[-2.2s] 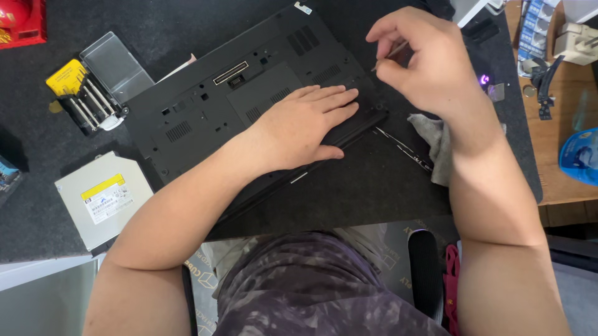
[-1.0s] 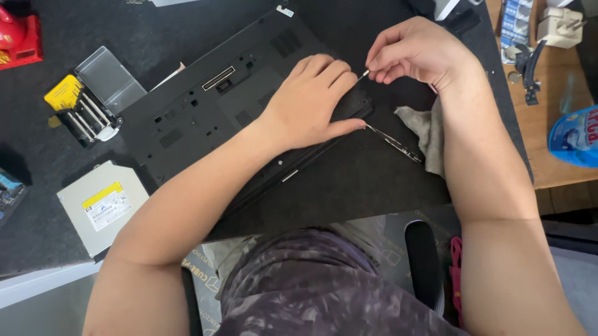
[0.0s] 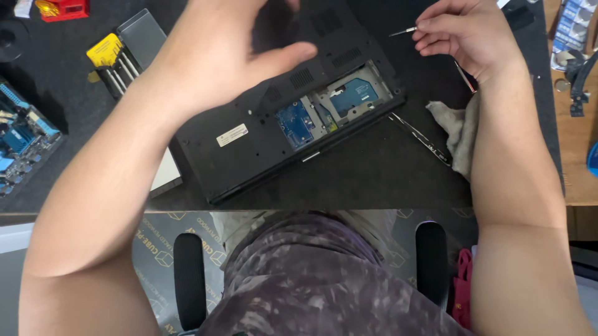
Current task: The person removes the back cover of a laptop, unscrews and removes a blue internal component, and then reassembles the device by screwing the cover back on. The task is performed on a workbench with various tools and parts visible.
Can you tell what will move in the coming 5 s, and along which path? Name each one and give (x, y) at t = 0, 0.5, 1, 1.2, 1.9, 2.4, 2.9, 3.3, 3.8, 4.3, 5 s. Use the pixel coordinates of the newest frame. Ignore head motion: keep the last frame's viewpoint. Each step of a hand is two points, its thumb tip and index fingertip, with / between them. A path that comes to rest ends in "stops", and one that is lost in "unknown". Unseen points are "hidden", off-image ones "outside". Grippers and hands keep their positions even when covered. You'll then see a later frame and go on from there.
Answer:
laptop cover panel, black with silver inner side: (269, 28) (219, 76) (230, 90) (232, 92) (227, 89) stops
silver precision screwdriver: (416, 29) (414, 27) (414, 16) (401, 34) (349, 86) (342, 88) (341, 89) (321, 104) (334, 90) (335, 89) (337, 85)
left hand: (300, 53)/(278, 19) (233, 117)/(187, 91) (221, 132)/(200, 114) (226, 135)/(205, 115) (237, 162)/(224, 149) (237, 163)/(225, 151) (236, 162)/(225, 152) (236, 161)/(225, 152) (233, 160)/(225, 152) stops
right hand: (420, 26)/(418, 24) (416, 25)/(417, 22) (421, 17)/(422, 16) (398, 39)/(399, 31) (340, 89)/(338, 96) (339, 88)/(337, 94) (339, 88)/(336, 92) (328, 96)/(333, 106) (314, 95)/(357, 95) (311, 96)/(349, 91) (318, 94)/(351, 88)

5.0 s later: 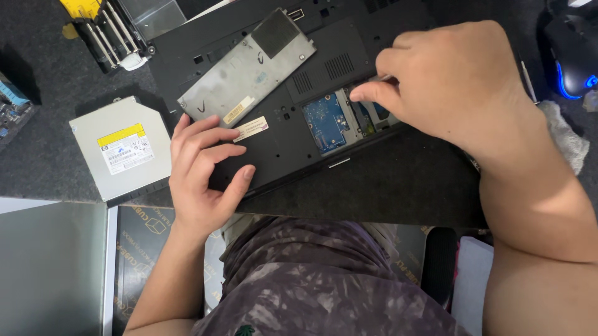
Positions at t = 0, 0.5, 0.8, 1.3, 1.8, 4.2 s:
silver precision screwdriver: (383, 79) (373, 83) (382, 83) (375, 88) (364, 93) hidden
left hand: (248, 162)/(240, 153) (248, 161)/(240, 152) (259, 166)/(249, 155) (350, 181)/(339, 119) (349, 161)/(342, 119) (317, 139)/(320, 105)
right hand: (358, 87)/(398, 84) (355, 87)/(396, 90) (348, 91)/(400, 89) (360, 91)/(393, 91) (362, 92)/(381, 95) (345, 100)/(370, 87)

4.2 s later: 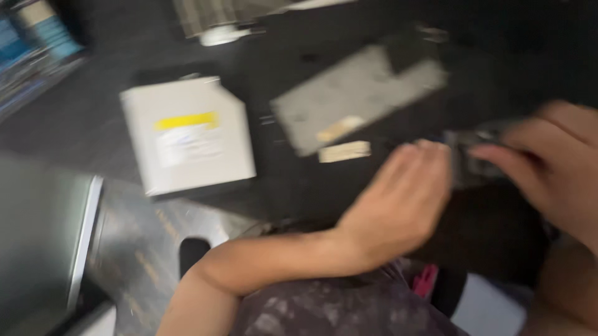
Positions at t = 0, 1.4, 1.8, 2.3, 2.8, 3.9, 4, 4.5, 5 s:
silver precision screwdriver: hidden (498, 156) (483, 150) (563, 140) (483, 179) (473, 185) (474, 185) (478, 183) (487, 180)
left hand: (435, 191)/(447, 155) (469, 201)/(457, 163) (468, 200)/(457, 163) (491, 244)/(461, 229) (487, 246)/(447, 234) stops
right hand: (466, 153)/(499, 149) (500, 145)/(538, 170) (487, 141)/(518, 161) (525, 141)/(559, 135) (488, 178)/(517, 188) (507, 181)/(523, 213) (527, 183)/(519, 219) (468, 179)/(531, 219) (460, 174)/(533, 205)

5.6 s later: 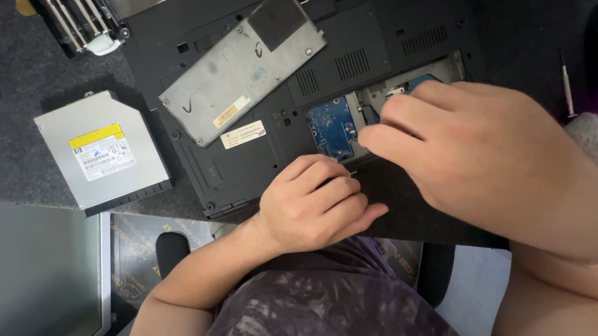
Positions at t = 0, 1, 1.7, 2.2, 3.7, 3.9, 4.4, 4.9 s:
silver precision screwdriver: hidden (388, 131) (384, 134) (382, 131) (374, 117) (374, 117) (366, 125) (364, 125)
left hand: (388, 204)/(354, 203) (388, 206)/(352, 206) (385, 225)/(354, 218) (386, 223)/(352, 218) (386, 218)/(354, 216) stops
right hand: (431, 128)/(410, 156) (379, 134)/(444, 146) (378, 133)/(440, 150) (371, 129)/(438, 154) (366, 111)/(420, 130) (364, 111)/(415, 129) (364, 116)/(402, 133) (386, 108)/(398, 134)

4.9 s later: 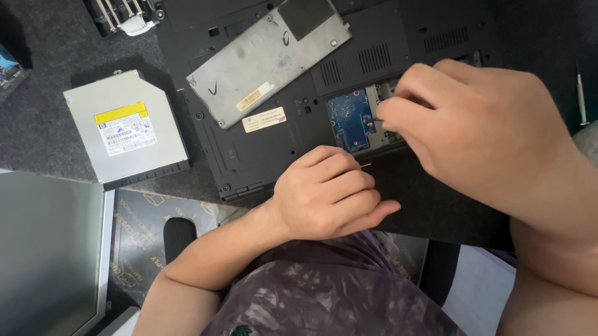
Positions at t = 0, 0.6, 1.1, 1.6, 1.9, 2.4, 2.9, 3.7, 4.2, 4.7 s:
silver precision screwdriver: (379, 119) (398, 109) (520, 136) (506, 142) (515, 147) (508, 141) hidden hidden hidden hidden
small silver precision screwdriver: (580, 94) (580, 94) (580, 94) (580, 94) (580, 94) (565, 68) (408, 123) (386, 112) (384, 109) (381, 109)
left hand: (401, 202)/(367, 199) (399, 212)/(365, 208) (319, 258)/(299, 251) outside outside (328, 281)/(348, 277) (353, 176)/(352, 121) (348, 172)/(353, 120) stops
right hand: (404, 101)/(415, 127) (388, 114)/(401, 118) (525, 147)/(531, 139) (523, 156)/(529, 154) (545, 156)/(549, 151) (574, 88)/(581, 90) (406, 123)/(404, 116) (386, 108)/(387, 109) stops

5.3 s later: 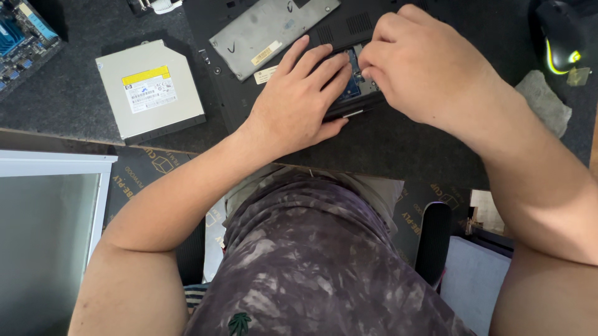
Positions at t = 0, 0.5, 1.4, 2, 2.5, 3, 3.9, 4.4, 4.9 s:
small silver precision screwdriver: (363, 70) (361, 63) (353, 57) (355, 57) (355, 55) (354, 55) (376, 32) (394, 63) (384, 75)
right hand: (368, 64)/(370, 62) (368, 61)/(355, 55) (363, 56)/(349, 56) (363, 61)/(349, 51) (355, 63)/(350, 52) (356, 58)/(349, 52) (356, 41)/(352, 34) (373, 67)/(374, 60) (379, 71)/(378, 73)

